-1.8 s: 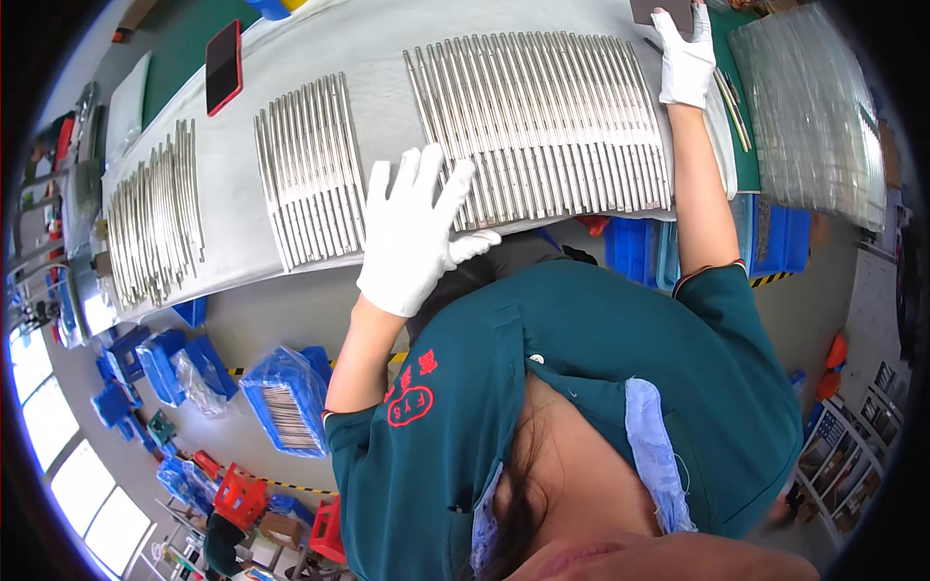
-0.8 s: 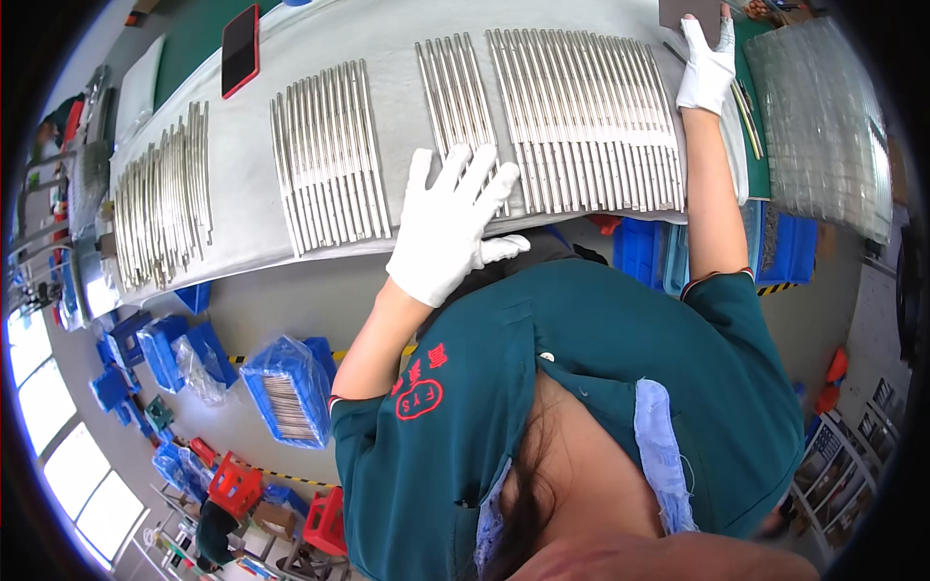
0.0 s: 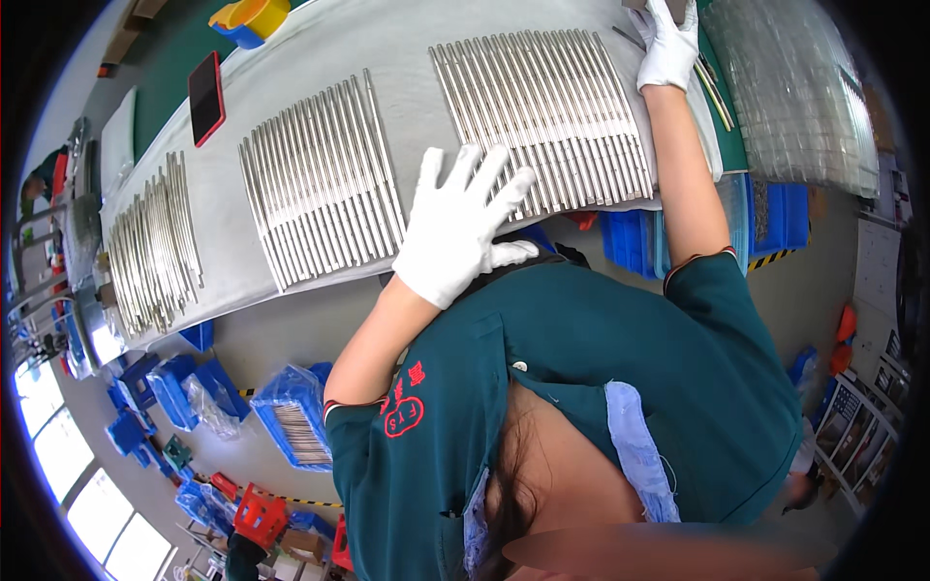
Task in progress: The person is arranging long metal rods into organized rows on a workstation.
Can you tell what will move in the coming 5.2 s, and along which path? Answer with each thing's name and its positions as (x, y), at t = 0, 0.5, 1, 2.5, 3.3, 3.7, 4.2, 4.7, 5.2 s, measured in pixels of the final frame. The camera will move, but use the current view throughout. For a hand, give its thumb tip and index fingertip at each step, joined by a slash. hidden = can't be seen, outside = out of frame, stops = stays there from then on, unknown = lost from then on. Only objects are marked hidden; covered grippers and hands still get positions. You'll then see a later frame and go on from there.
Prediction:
gray sanding block: (654, 6) (661, 8) outside (310, 71) (396, 97) (384, 107) (435, 85) (412, 91) outside
row of metal rods: (320, 182) (320, 182) (320, 182) (344, 179) (341, 179) (341, 179) (341, 179) (341, 179) (355, 172)
left hand: (527, 248)/(523, 166) (500, 261)/(494, 184) (536, 248)/(541, 171) (428, 238)/(415, 199) (462, 237)/(442, 213) (458, 235)/(444, 208) (460, 236)/(441, 208) (459, 237)/(443, 212) (442, 247)/(425, 213)
right hand: outside outside (655, 3)/outside (326, 69)/(314, 27) (447, 96)/(393, 68) (440, 104)/(385, 81) (478, 93)/(428, 59) (450, 91)/(400, 67) outside

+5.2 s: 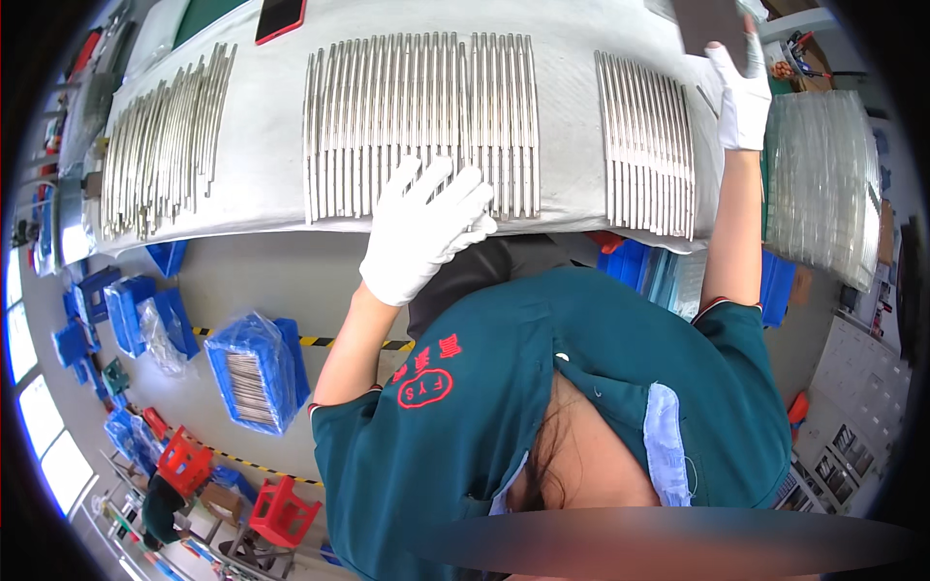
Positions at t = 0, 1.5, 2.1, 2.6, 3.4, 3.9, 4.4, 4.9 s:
gray sanding block: (709, 25) (590, 29) (433, 75) (401, 80) (755, 67) (735, 76) (713, 81) (745, 103)
left hand: (483, 229)/(482, 190) (398, 218)/(396, 183) (442, 217)/(422, 195) (448, 217)/(426, 192) (417, 226)/(394, 163) (529, 231)/(534, 158) (596, 255)/(627, 186) (548, 258)/(572, 180)
right hand: (713, 40)/(742, 18) (620, 59)/(634, 10) (466, 81)/(427, 47) (443, 94)/(412, 54) (746, 79)/(777, 85) (729, 83)/(767, 85) (711, 79)/(750, 73) (746, 94)/(772, 97)

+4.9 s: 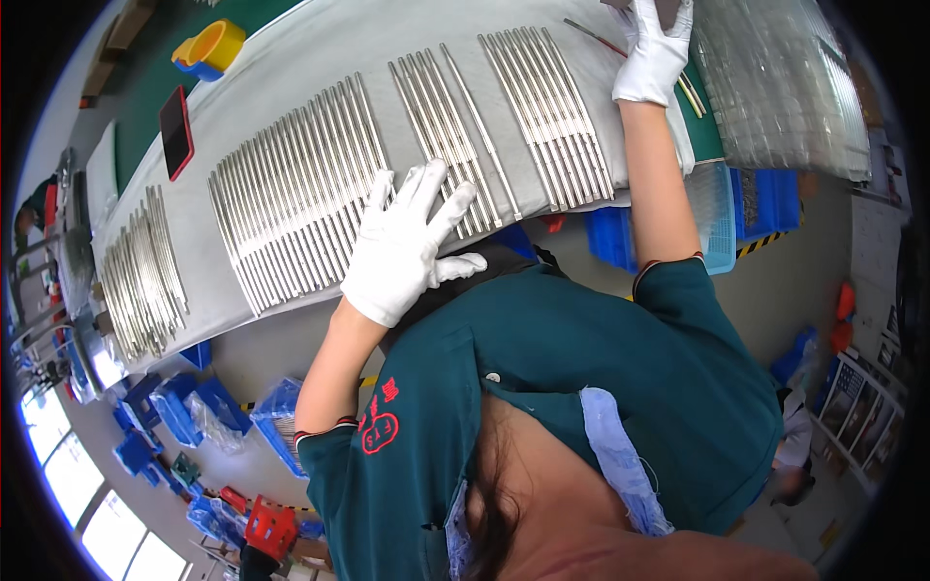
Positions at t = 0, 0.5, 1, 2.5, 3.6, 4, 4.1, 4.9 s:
large row of metal rods: (501, 128) (520, 121) (547, 117) (461, 121) (463, 121) (479, 116) stops
row of metal rods: (298, 196) (298, 196) (319, 185) (314, 191) stops
left hand: (479, 268)/(471, 184) (536, 249)/(542, 159) (519, 249)/(513, 157) (573, 221)/(576, 164) (567, 227)/(571, 169) (537, 246)/(535, 172) (553, 257)/(560, 173) (537, 260)/(545, 177)
right hand: outside (678, 17)/outside outside outside outside stops

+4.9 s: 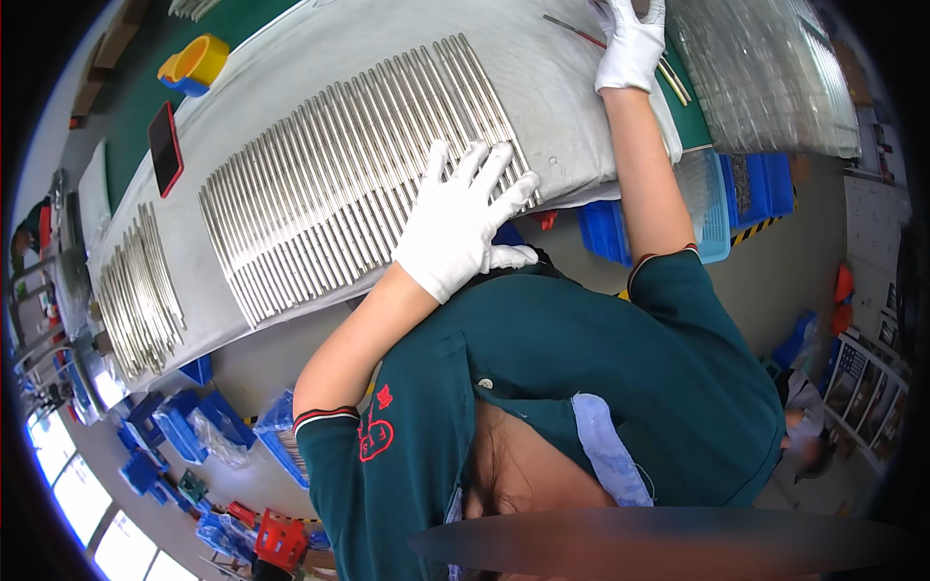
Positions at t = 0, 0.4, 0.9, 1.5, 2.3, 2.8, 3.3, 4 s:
gray sanding block: (634, 6) (630, 0) (630, 2) outside outside outside outside outside
large row of metal rods: (465, 116) (481, 119) (496, 119) (495, 118) (514, 114) (490, 120) (501, 122) (501, 122)
left hand: (529, 257)/(532, 174) (536, 254)/(538, 169) (523, 250)/(518, 163) (511, 255)/(495, 165) (466, 258)/(433, 177) (521, 250)/(510, 159) (465, 266)/(433, 180) (428, 263)/(375, 191)

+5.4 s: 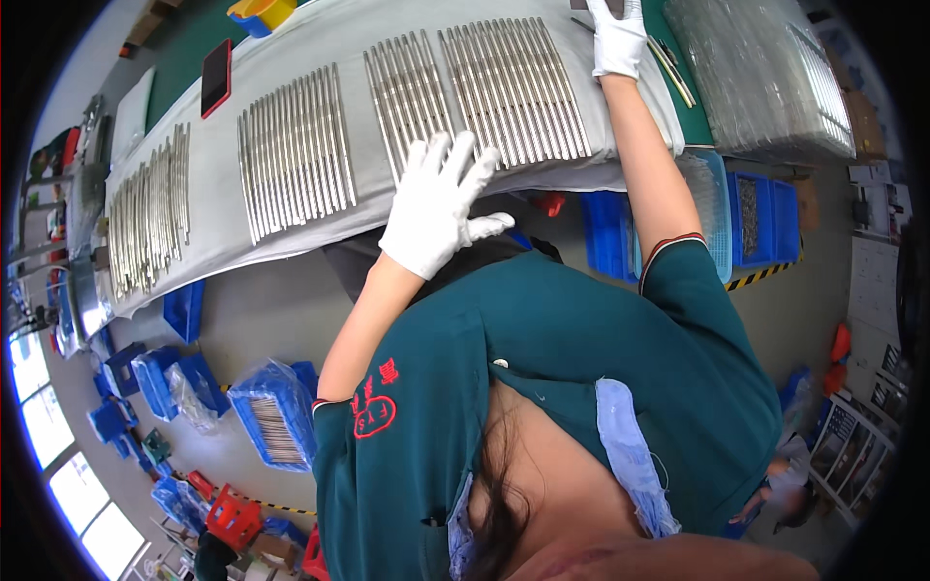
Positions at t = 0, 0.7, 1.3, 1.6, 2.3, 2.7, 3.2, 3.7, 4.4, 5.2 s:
gray sanding block: (602, 6) outside outside outside outside outside (445, 4) (558, 53) (539, 84) (592, 74)
large row of metal rods: (487, 99) (486, 100) (463, 106) (486, 101) (464, 105) (480, 96) (477, 103) (470, 107) stops
row of metal rods: (295, 154) (302, 150) (263, 159) (263, 159) (322, 141) (324, 134) stops
left hand: (503, 224)/(489, 151) (406, 208)/(362, 154) (431, 237)/(396, 169) (332, 174)/(286, 138) (319, 120)/(284, 123) (489, 158)/(464, 116) (546, 167)/(555, 131) (558, 181)/(555, 154) (554, 181)/(552, 158) (557, 187)/(562, 156)
right hand: outside outside (600, 2)/outside (608, 4)/outside (587, 1)/outside outside (466, 0)/outside (581, 65)/(570, 18) (579, 103)/(550, 63) (615, 99)/(592, 59)

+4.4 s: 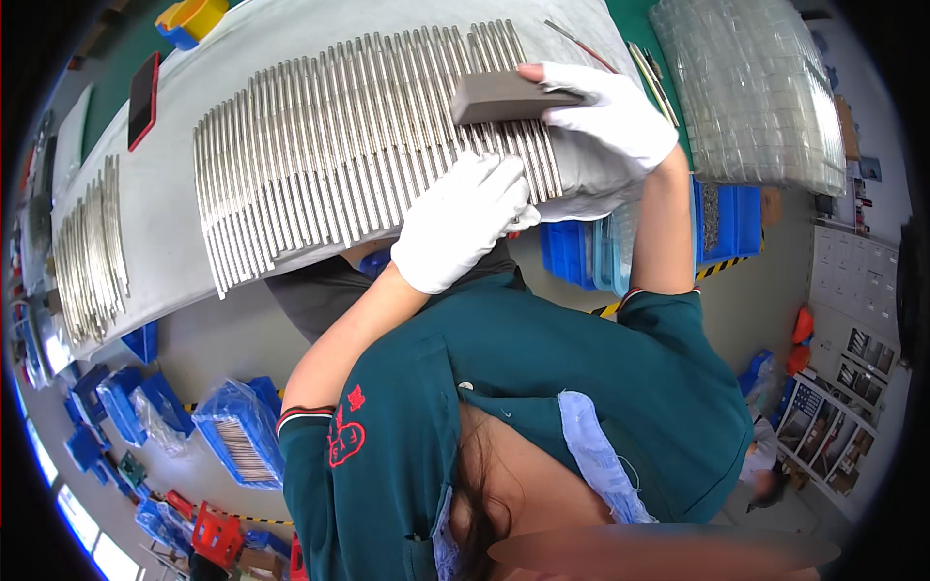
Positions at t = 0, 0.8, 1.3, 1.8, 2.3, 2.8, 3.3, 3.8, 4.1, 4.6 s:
gray sanding block: (506, 99) (570, 89) (502, 94) outside outside (321, 6) (284, 21) (237, 42) (218, 80) (184, 89)
large row of metal rods: (421, 123) (421, 123) (421, 123) (430, 122) (428, 121) (417, 131) (404, 132) (383, 138) (381, 142) (389, 138)
row of metal rods: (247, 182) (247, 182) (247, 182) (247, 182) (247, 182) (247, 182) (235, 187) (231, 197) (247, 191) (265, 182)
left hand: (517, 214)/(516, 190) (520, 220)/(527, 186) (519, 217)/(526, 182) (532, 218)/(524, 184) (507, 231)/(506, 188) (463, 236)/(437, 169) (291, 294)/(241, 272) (270, 301)/(215, 285) (317, 259)/(260, 213) (305, 254)/(257, 206)
right hand: (551, 124)/(521, 74) (594, 121)/(570, 70) (547, 106)/(523, 53) outside outside outside (303, 11)/(284, 2) (252, 31)/(236, 22) (225, 63)/(213, 58) (191, 82)/(192, 54)

